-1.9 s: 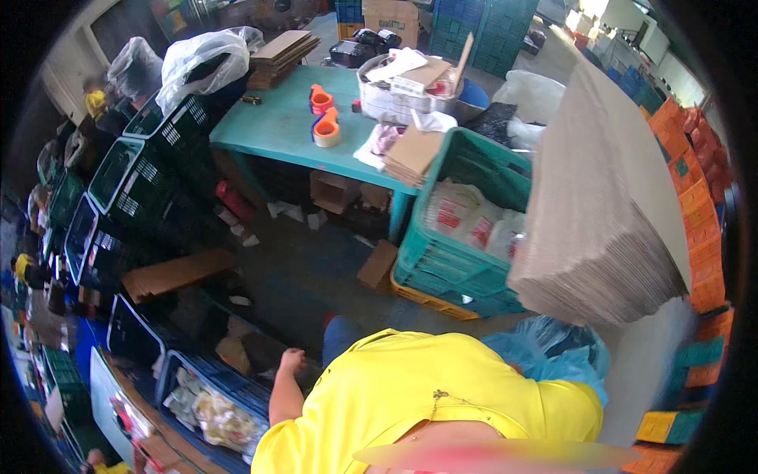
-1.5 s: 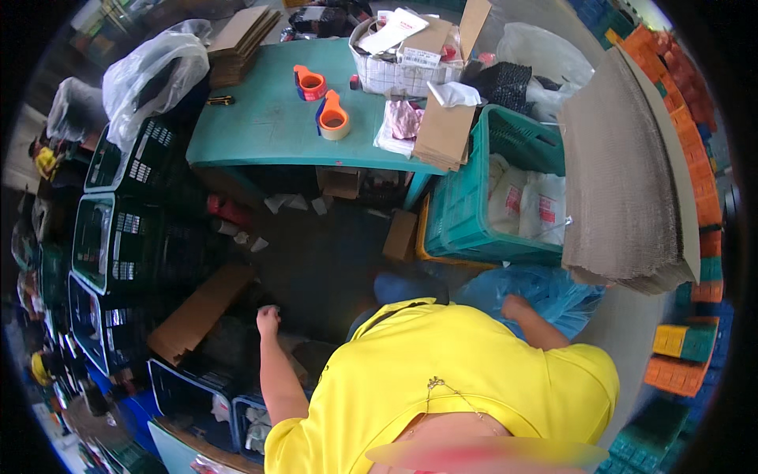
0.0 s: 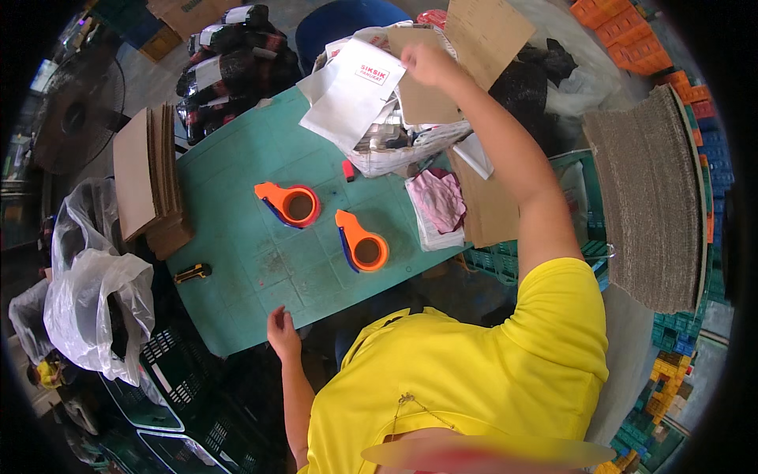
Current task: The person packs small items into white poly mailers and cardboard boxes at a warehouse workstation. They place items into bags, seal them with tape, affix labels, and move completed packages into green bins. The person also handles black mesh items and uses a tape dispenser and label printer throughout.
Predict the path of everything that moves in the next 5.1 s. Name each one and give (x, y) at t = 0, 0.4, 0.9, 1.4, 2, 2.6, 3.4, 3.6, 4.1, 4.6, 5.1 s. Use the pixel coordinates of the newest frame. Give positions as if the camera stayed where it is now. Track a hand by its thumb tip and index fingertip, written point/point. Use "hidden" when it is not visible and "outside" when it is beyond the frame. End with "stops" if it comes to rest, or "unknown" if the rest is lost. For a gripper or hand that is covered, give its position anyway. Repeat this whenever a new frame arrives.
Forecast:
white SIKSIK printed sheets: (352, 92) (352, 92) (352, 92) (356, 93) (344, 97) (433, 7) (418, 72) stops
narrow brown cardboard piece: (424, 85) (420, 60) (432, 42) (422, 71) (432, 109) stops
white barcode shipping label: hidden hidden hidden hidden hidden (368, 92) (247, 179) (213, 253) (213, 312) (205, 286) (196, 292)
left hand: (287, 312)/(282, 306) (376, 129)/(374, 126) (416, 100)/(405, 99) (340, 87)/(310, 74) (298, 106)/(297, 102) (360, 97)/(344, 85) (223, 182)/(230, 166) (193, 263)/(201, 246) (206, 313)/(200, 316) (198, 288)/(192, 290) (190, 293)/(180, 296)
right hand: (395, 78)/(396, 66) (417, 102)/(411, 77) (443, 79)/(443, 51) (428, 105)/(427, 83) (357, 62)/(360, 46) (478, 15)/(480, 9) (263, 168)/(256, 159) (221, 241)/(220, 233) (206, 273)/(199, 262) (205, 262)/(192, 250) (272, 224)/(251, 209)

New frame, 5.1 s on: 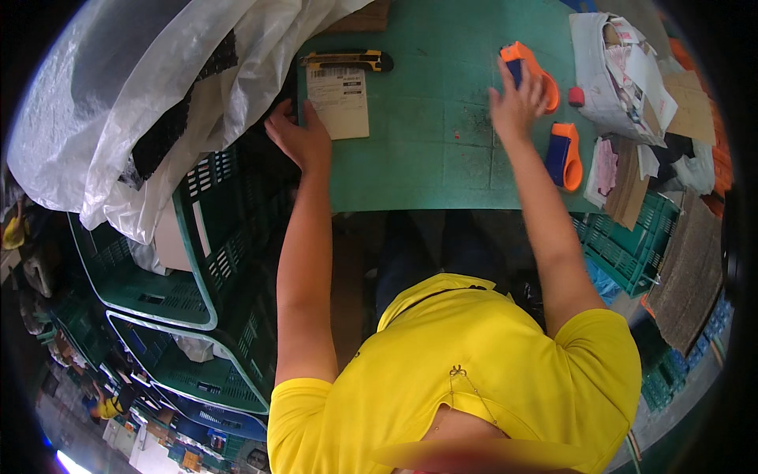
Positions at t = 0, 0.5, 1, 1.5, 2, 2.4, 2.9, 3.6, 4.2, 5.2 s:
orange tape dispenser with red tape: (531, 78) (558, 83) stops
small rectangular cardboard sheet: hidden hidden (641, 202) (553, 145) (489, 137) stops
light blue plastic packet: hidden hidden hidden hidden hidden hidden (473, 377) (569, 346) (528, 155) (591, 134)
left hand: (320, 101)/(298, 98) outside (512, 136)/(531, 118) (553, 183)/(537, 164) (508, 127)/(528, 100) (544, 276)/(574, 267) (493, 297)/(512, 293) (462, 194)/(471, 167) (479, 196)/(475, 155) (604, 112)/(622, 85)
right hand: (495, 84)/(497, 56) (586, 165)/(603, 150) (625, 228)/(629, 223) (576, 233)/(572, 224) (498, 279)/(495, 276) (468, 376)/(468, 375) (466, 369)/(459, 368) (560, 326)/(560, 313) (494, 150)/(496, 139) (640, 96)/(641, 98)

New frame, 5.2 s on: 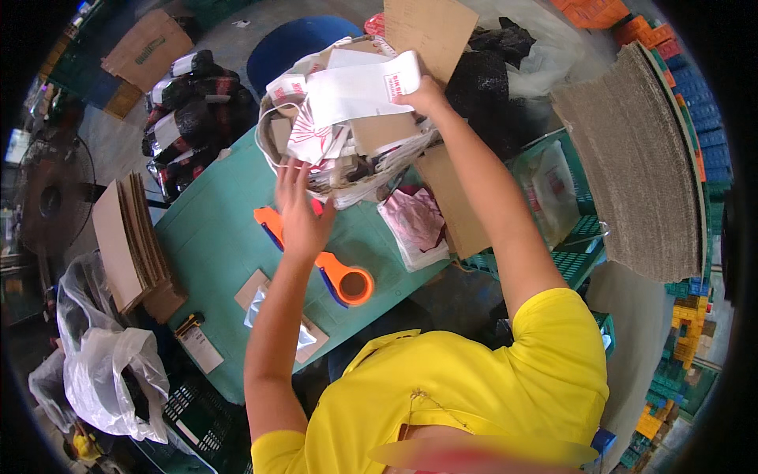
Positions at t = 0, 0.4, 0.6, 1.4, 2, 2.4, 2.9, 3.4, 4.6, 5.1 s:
white SIKSIK printed sheets: (361, 90) (350, 93) (349, 97) (354, 86) (329, 91) (329, 91) (329, 124) (360, 111) stops
white bag piece with red shell print: (310, 140) (310, 140) (310, 140) (310, 140) (337, 180) (274, 286) (277, 300) (291, 323) (320, 431) (352, 459)
small white scrap with red lettering: (285, 87) (285, 87) (285, 87) (285, 87) (285, 87) (285, 87) (285, 87) (286, 88) outside (333, 461)
left hand: (327, 208)/(303, 173) (380, 145)/(375, 106) (383, 143)/(373, 106) (388, 139)/(380, 117) (301, 152)/(298, 147) (247, 284)/(241, 287) (259, 318)/(257, 313) (277, 343)/(272, 335) (316, 440)/(306, 442) (352, 449)/(350, 452)
right hand: (390, 100)/(402, 93) (421, 86)/(423, 90) (428, 104)/(436, 104) (387, 40)/(382, 39) (381, 108)/(368, 105) (376, 57)/(374, 53) (325, 82)/(312, 81) (310, 128)/(303, 124) outside (332, 456)/(328, 454)

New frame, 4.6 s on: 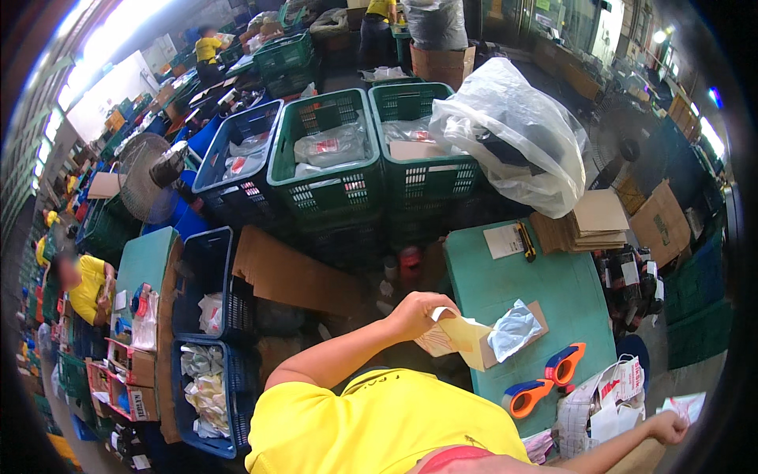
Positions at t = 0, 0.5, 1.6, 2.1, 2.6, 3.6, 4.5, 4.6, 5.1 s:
white bag piece with red shell print: (459, 338) (399, 346) (397, 339) (387, 350) (296, 304) (294, 433) (329, 373) (350, 356) (414, 336)
small white scrap with red lettering: (683, 408) (428, 335) (428, 357) hidden hidden hidden hidden hidden hidden
left hand: (447, 326)/(454, 317) (410, 351)/(423, 353) (385, 333)/(390, 325) (347, 334)/(351, 327) (308, 316)/(306, 322) (349, 376)/(246, 327) (385, 272)/(383, 270) (386, 272)/(399, 283) (413, 325)/(417, 314)

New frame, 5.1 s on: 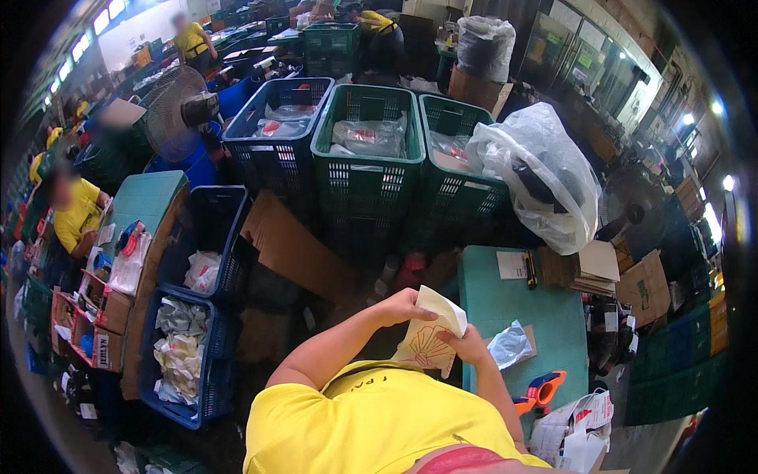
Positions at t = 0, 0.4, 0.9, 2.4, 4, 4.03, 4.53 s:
white bag piece with red shell print: (432, 331) (410, 317) (407, 330) (424, 338) (427, 326) (435, 321) (434, 325)
left hand: (437, 319)/(439, 310) (410, 293)/(410, 290) (418, 328)/(413, 318) (433, 327)/(433, 319) (419, 286)/(413, 284) (419, 286)/(418, 283) (439, 315)/(436, 309)
right hand: (438, 333)/(437, 327) (440, 343)/(438, 340) (420, 339)/(423, 316) (433, 343)/(438, 339) (459, 330)/(461, 321) (467, 325)/(469, 316) (467, 307)/(460, 301)

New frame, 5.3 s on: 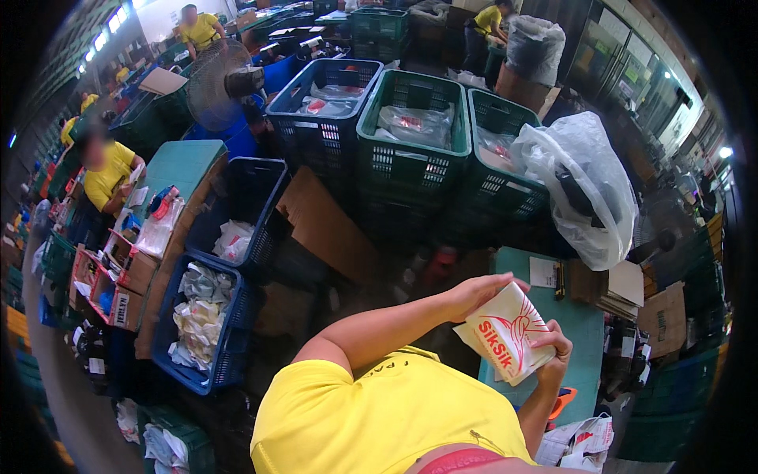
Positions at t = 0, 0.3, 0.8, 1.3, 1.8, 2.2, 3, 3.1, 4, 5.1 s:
white bag piece with red shell print: (507, 334) (493, 339) (496, 328) (493, 323) (496, 325) (495, 332) (494, 328) (493, 328) (494, 329) (478, 293)
left hand: (510, 301)/(521, 301) (494, 335)/(496, 328) (494, 328)/(493, 321) (494, 318)/(493, 309) (483, 289)/(497, 294) (487, 300)/(497, 299) (491, 323)/(490, 314) (490, 323)/(490, 314) (493, 326)/(491, 321) (474, 288)/(474, 282)
right hand: (533, 344)/(531, 347) (526, 334)/(523, 330) (531, 326)/(524, 310) (518, 323)/(512, 310) (513, 328)/(513, 313) (515, 334)/(513, 328) (515, 338)/(510, 333) (514, 338)/(510, 334) (515, 338)/(512, 333) (502, 298)/(497, 290)

